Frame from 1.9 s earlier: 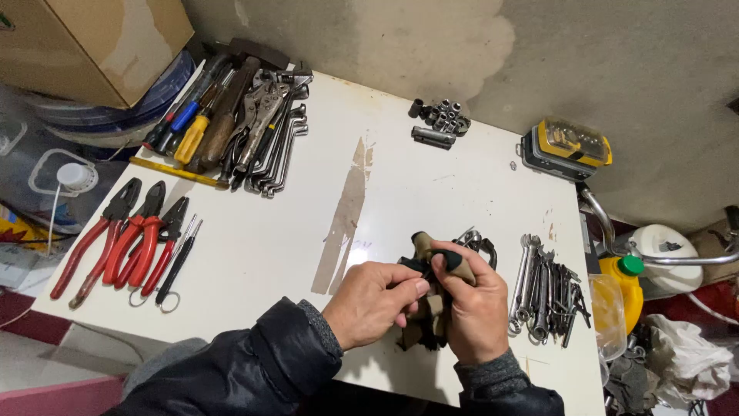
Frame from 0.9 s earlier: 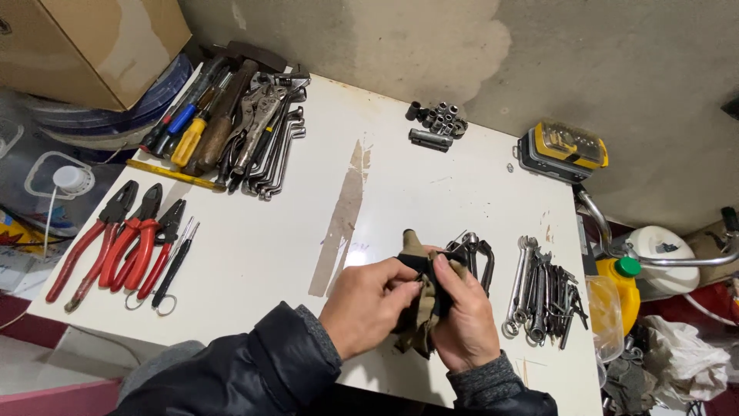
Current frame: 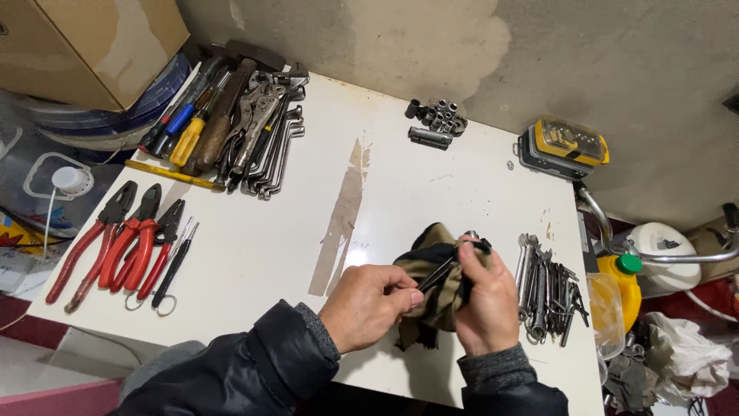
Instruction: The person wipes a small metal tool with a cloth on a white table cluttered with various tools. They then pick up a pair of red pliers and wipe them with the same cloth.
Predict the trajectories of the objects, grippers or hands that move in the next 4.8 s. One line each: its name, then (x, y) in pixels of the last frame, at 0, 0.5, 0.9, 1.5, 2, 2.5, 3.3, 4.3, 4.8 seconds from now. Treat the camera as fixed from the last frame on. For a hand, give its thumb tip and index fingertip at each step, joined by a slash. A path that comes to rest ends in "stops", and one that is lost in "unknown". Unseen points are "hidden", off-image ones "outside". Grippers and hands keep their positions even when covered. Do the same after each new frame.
dark metal curved tweezers: (433, 276) (429, 254) (430, 268) (425, 255) (427, 267) (426, 260) (431, 269) (422, 240) (417, 234)
khaki and black striped cloth: (438, 282) (416, 296) (428, 289) (435, 282) (428, 290) (446, 280) (444, 280) (418, 291) (417, 289)
left hand: (418, 295)/(417, 300) (411, 279)/(412, 285) (417, 289)/(413, 296) (412, 279)/(411, 287) (416, 288)/(412, 295) (414, 284)/(410, 296) (414, 294)/(413, 299) (410, 268)/(410, 268) (405, 264)/(404, 264)
right hand: (463, 246)/(464, 241) (429, 269)/(419, 246) (445, 255)/(456, 238) (473, 248)/(453, 242) (444, 261)/(454, 237) (496, 246)/(490, 245) (483, 247)/(482, 235) (432, 270)/(428, 250) (408, 287)/(421, 245)

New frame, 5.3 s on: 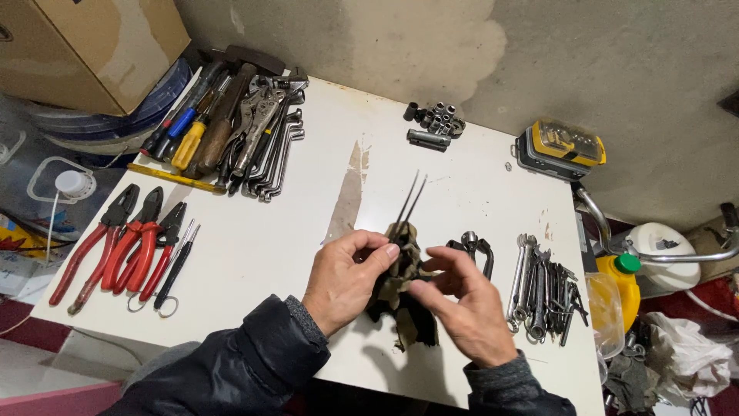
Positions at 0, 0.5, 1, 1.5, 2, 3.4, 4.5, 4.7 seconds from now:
dark metal curved tweezers: (401, 222) (405, 226) (403, 227) (434, 251) (428, 261) (432, 276) stops
khaki and black striped cloth: (403, 285) (416, 283) (421, 273) (427, 285) (451, 271) (438, 279) (442, 282) (434, 285)
left hand: (394, 249)/(394, 252) (396, 253)/(396, 256) (394, 254)/(390, 254) (416, 282)/(416, 286) (412, 284)/(410, 289) (421, 294)/(420, 298) (416, 297)/(418, 304) (415, 294)/(416, 303)
right hand: (413, 286)/(425, 254) (458, 263)/(451, 247) (443, 268)/(430, 254) (433, 269)/(437, 256) (495, 247)/(499, 232) (460, 259)/(468, 254) (470, 257)/(487, 245) (456, 268)/(475, 253)

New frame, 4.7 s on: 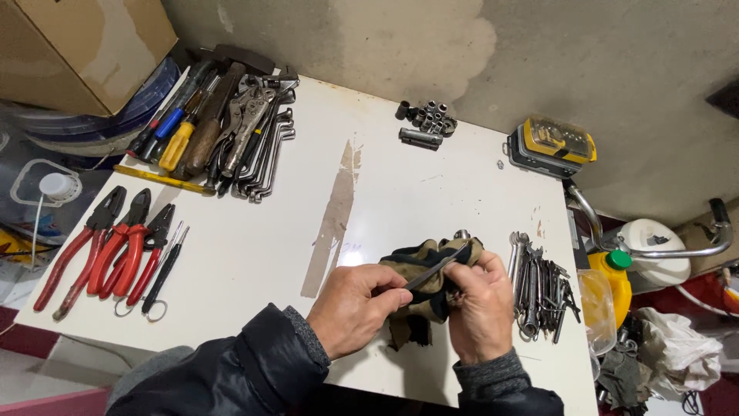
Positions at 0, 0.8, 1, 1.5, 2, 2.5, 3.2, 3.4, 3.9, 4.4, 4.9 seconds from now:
dark metal curved tweezers: (427, 274) (422, 262) (426, 263) (422, 265) (419, 261) (420, 263) stops
left hand: (407, 293)/(407, 301) (402, 283)/(412, 290) (404, 283)/(411, 295) (406, 281)/(404, 307) (399, 275)/(417, 270) (396, 277)/(412, 278) stops
right hand: (448, 267)/(466, 251) (486, 250)/(486, 237) (459, 258)/(461, 233) (450, 261)/(454, 243) (452, 261)/(449, 248) (464, 254)/(476, 236) (466, 252)/(462, 244) (466, 254)/(473, 246) (473, 252)/(471, 249) (470, 254)/(471, 247) (462, 253)/(463, 253)

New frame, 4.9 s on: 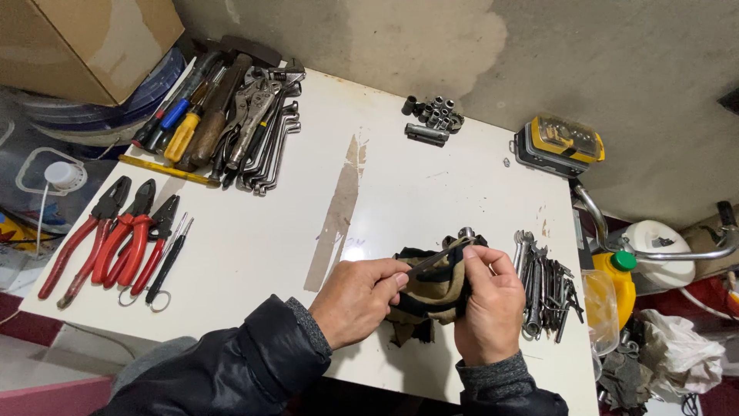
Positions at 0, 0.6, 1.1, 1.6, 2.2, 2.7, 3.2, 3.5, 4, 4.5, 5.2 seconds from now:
dark metal curved tweezers: (427, 263) (429, 263) (426, 261) (427, 256) (432, 270) (432, 261) (429, 253) (425, 248) (422, 251) (430, 267) (426, 263)
khaki and black striped cloth: (431, 289) (440, 286) (423, 290) (416, 295) (436, 290) (425, 295) (415, 302) (410, 306) (410, 307) (434, 295) (424, 297)
right hand: (469, 250)/(469, 250) (491, 249)/(494, 249) (452, 259)/(452, 257) (428, 270)/(442, 257) (471, 254)/(484, 249) (449, 262)/(456, 256) (426, 273)/(429, 266) (414, 277)/(414, 269) (420, 274)/(421, 267) (462, 258)/(464, 249) (449, 261)/(455, 253)

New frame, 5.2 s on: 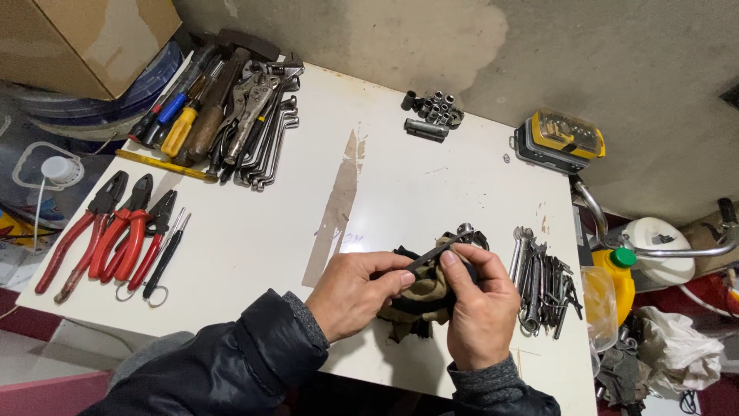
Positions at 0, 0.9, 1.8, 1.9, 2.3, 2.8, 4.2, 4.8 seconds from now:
dark metal curved tweezers: (424, 259) (419, 251) (417, 253) (418, 253) (411, 246) (419, 255) (418, 248) (415, 241)
khaki and black striped cloth: (421, 294) (404, 305) (405, 304) (404, 303) (425, 287) (421, 290) (400, 304) (399, 304)
left hand: (410, 278)/(421, 273) (407, 263)/(413, 252) (407, 264)/(410, 266) (408, 263)/(411, 265) (398, 261)/(403, 261) (408, 260)/(417, 264) (408, 265)/(412, 255) (406, 258)/(410, 245)
right hand: (447, 257)/(453, 249) (408, 277)/(407, 269) (405, 277)/(406, 276) (409, 275)/(409, 273) (466, 256)/(472, 252) (450, 256)/(452, 250) (406, 281)/(413, 266) (406, 278)/(408, 282)

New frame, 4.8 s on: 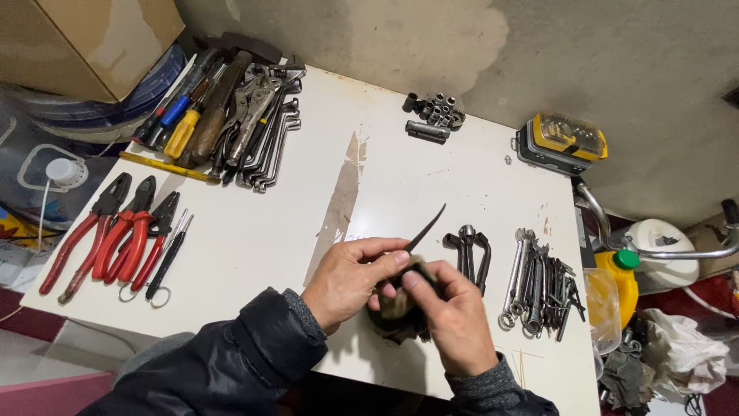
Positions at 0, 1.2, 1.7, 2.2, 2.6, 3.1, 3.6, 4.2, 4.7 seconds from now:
dark metal curved tweezers: (416, 240) (436, 249) (438, 259) (439, 249) (434, 270) (432, 275) (435, 252) (430, 267) (434, 266)
khaki and black striped cloth: (400, 304) (420, 291) (429, 279) (418, 286) (443, 270) (436, 273) (422, 284) (431, 274) (439, 274)
left hand: (406, 258)/(410, 244) (412, 276)/(416, 279) (416, 281)/(423, 284) (410, 275)/(413, 287) (414, 287)/(420, 290) (416, 284)/(423, 286) (408, 277)/(416, 280) (414, 279)/(423, 287) (414, 281)/(425, 286)
right hand: (407, 277)/(408, 282) (426, 270)/(429, 254) (443, 257)/(464, 237) (419, 266)/(443, 246) (479, 248)/(499, 233) (463, 250)/(486, 235) (429, 267)/(449, 247) (448, 261)/(469, 236) (475, 253)/(493, 230)

